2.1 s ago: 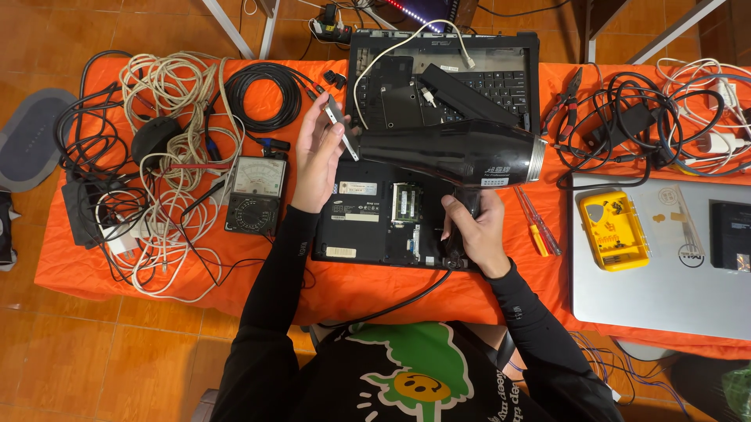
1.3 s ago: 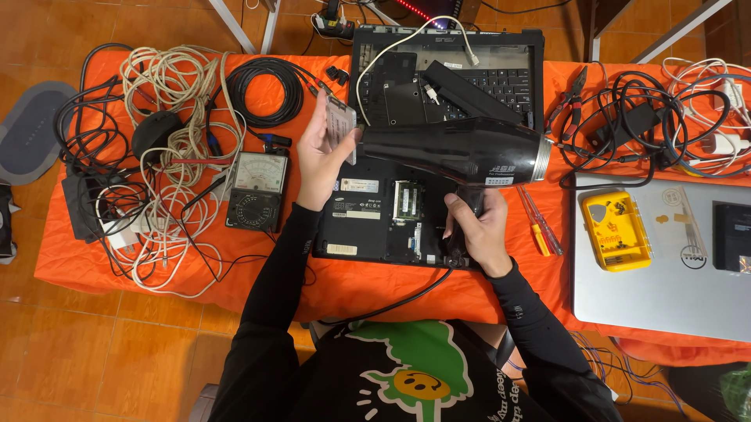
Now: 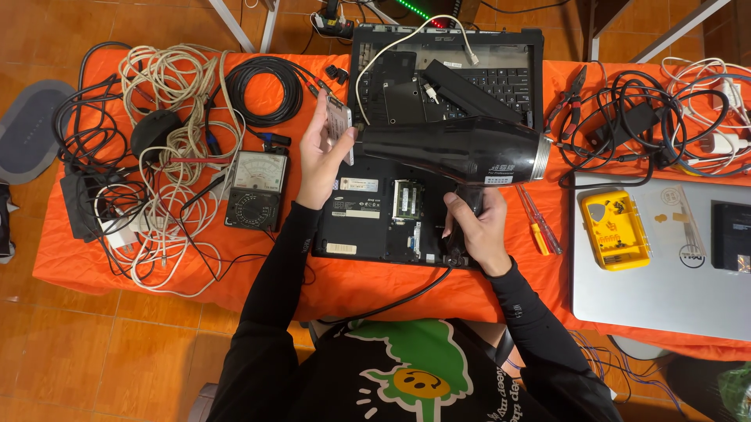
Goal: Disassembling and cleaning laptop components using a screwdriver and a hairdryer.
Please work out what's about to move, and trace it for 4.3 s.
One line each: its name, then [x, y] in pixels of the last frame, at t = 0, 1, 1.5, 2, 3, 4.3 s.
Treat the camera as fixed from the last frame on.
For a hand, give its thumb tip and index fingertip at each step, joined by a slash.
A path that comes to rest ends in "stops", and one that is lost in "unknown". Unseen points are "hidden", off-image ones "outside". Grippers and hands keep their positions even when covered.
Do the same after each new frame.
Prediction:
black hair dryer: [462, 150] [462, 150] [462, 149] [462, 147] [451, 161] [450, 162]
silver 2.5-inch SSD with white label: [339, 129] [337, 129] [337, 129] [334, 152] [328, 126] [326, 133]
left hand: [351, 133]/[324, 92] [351, 135]/[322, 91] [349, 129]/[320, 92] [332, 138]/[334, 146] [316, 123]/[311, 93] [313, 128]/[309, 97]
right hand: [450, 197]/[452, 189] [449, 197]/[451, 190] [450, 195]/[452, 189] [445, 192]/[448, 202] [441, 202]/[439, 206] [442, 207]/[441, 197]

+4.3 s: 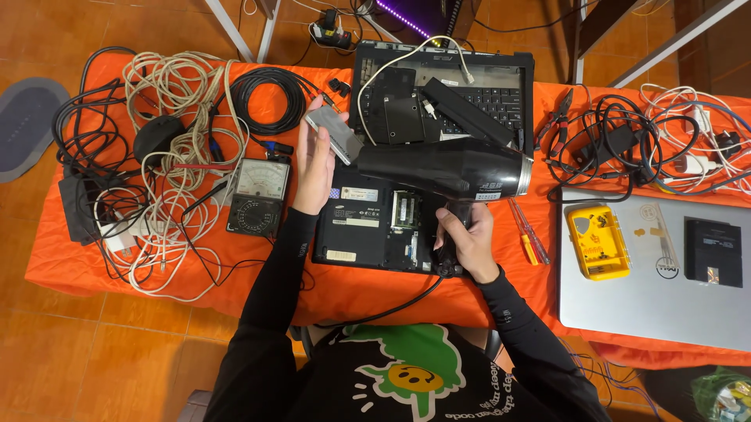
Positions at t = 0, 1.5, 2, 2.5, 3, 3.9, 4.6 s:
silver 2.5-inch SSD with white label: [334, 135] [338, 133] [341, 132] [344, 131] [344, 129] [354, 138] [333, 132]
left hand: [322, 129]/[319, 100] [322, 128]/[324, 99] [337, 135]/[326, 98] [341, 134]/[332, 98] [354, 140]/[336, 101] [334, 123]/[353, 122] [339, 130]/[338, 121]

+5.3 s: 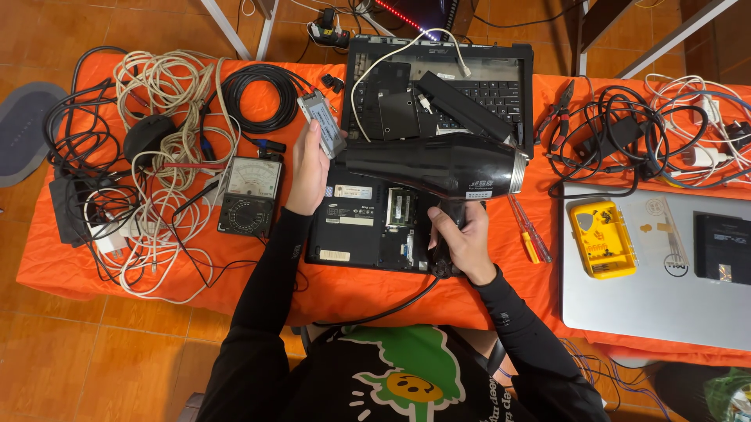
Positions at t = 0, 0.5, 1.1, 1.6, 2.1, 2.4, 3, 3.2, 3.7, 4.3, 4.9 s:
silver 2.5-inch SSD with white label: [322, 124] [325, 123] [330, 123] [329, 121] [329, 121] [329, 121] [341, 124] [346, 125] [334, 124] [337, 115] [328, 132]
left hand: [311, 123]/[330, 105] [312, 124]/[336, 113] [320, 126]/[336, 112] [317, 126]/[339, 115] [315, 125]/[327, 102] [316, 125]/[327, 101] [315, 124]/[341, 116] [319, 124]/[344, 116] [326, 127]/[333, 110] [341, 141]/[329, 103] [342, 139]/[333, 115]

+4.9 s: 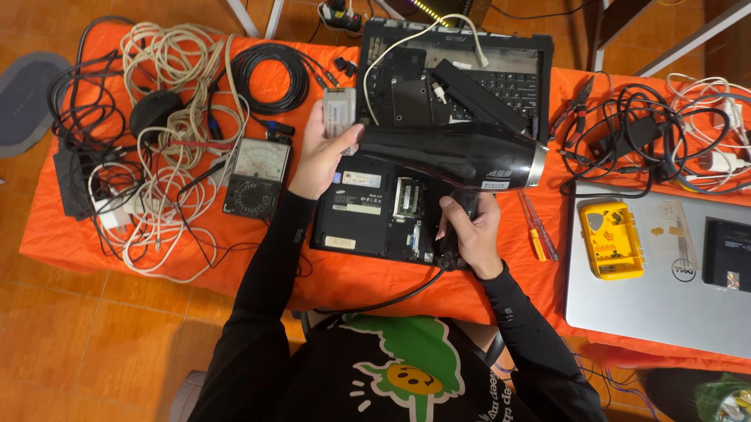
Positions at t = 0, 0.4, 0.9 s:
black hair dryer: [458, 155] [456, 154] [472, 147]
left hand: [355, 127]/[346, 102] [326, 111]/[364, 104] [347, 109]/[348, 87]
right hand: [446, 201]/[449, 195] [445, 200]/[449, 195] [457, 190]/[460, 186]

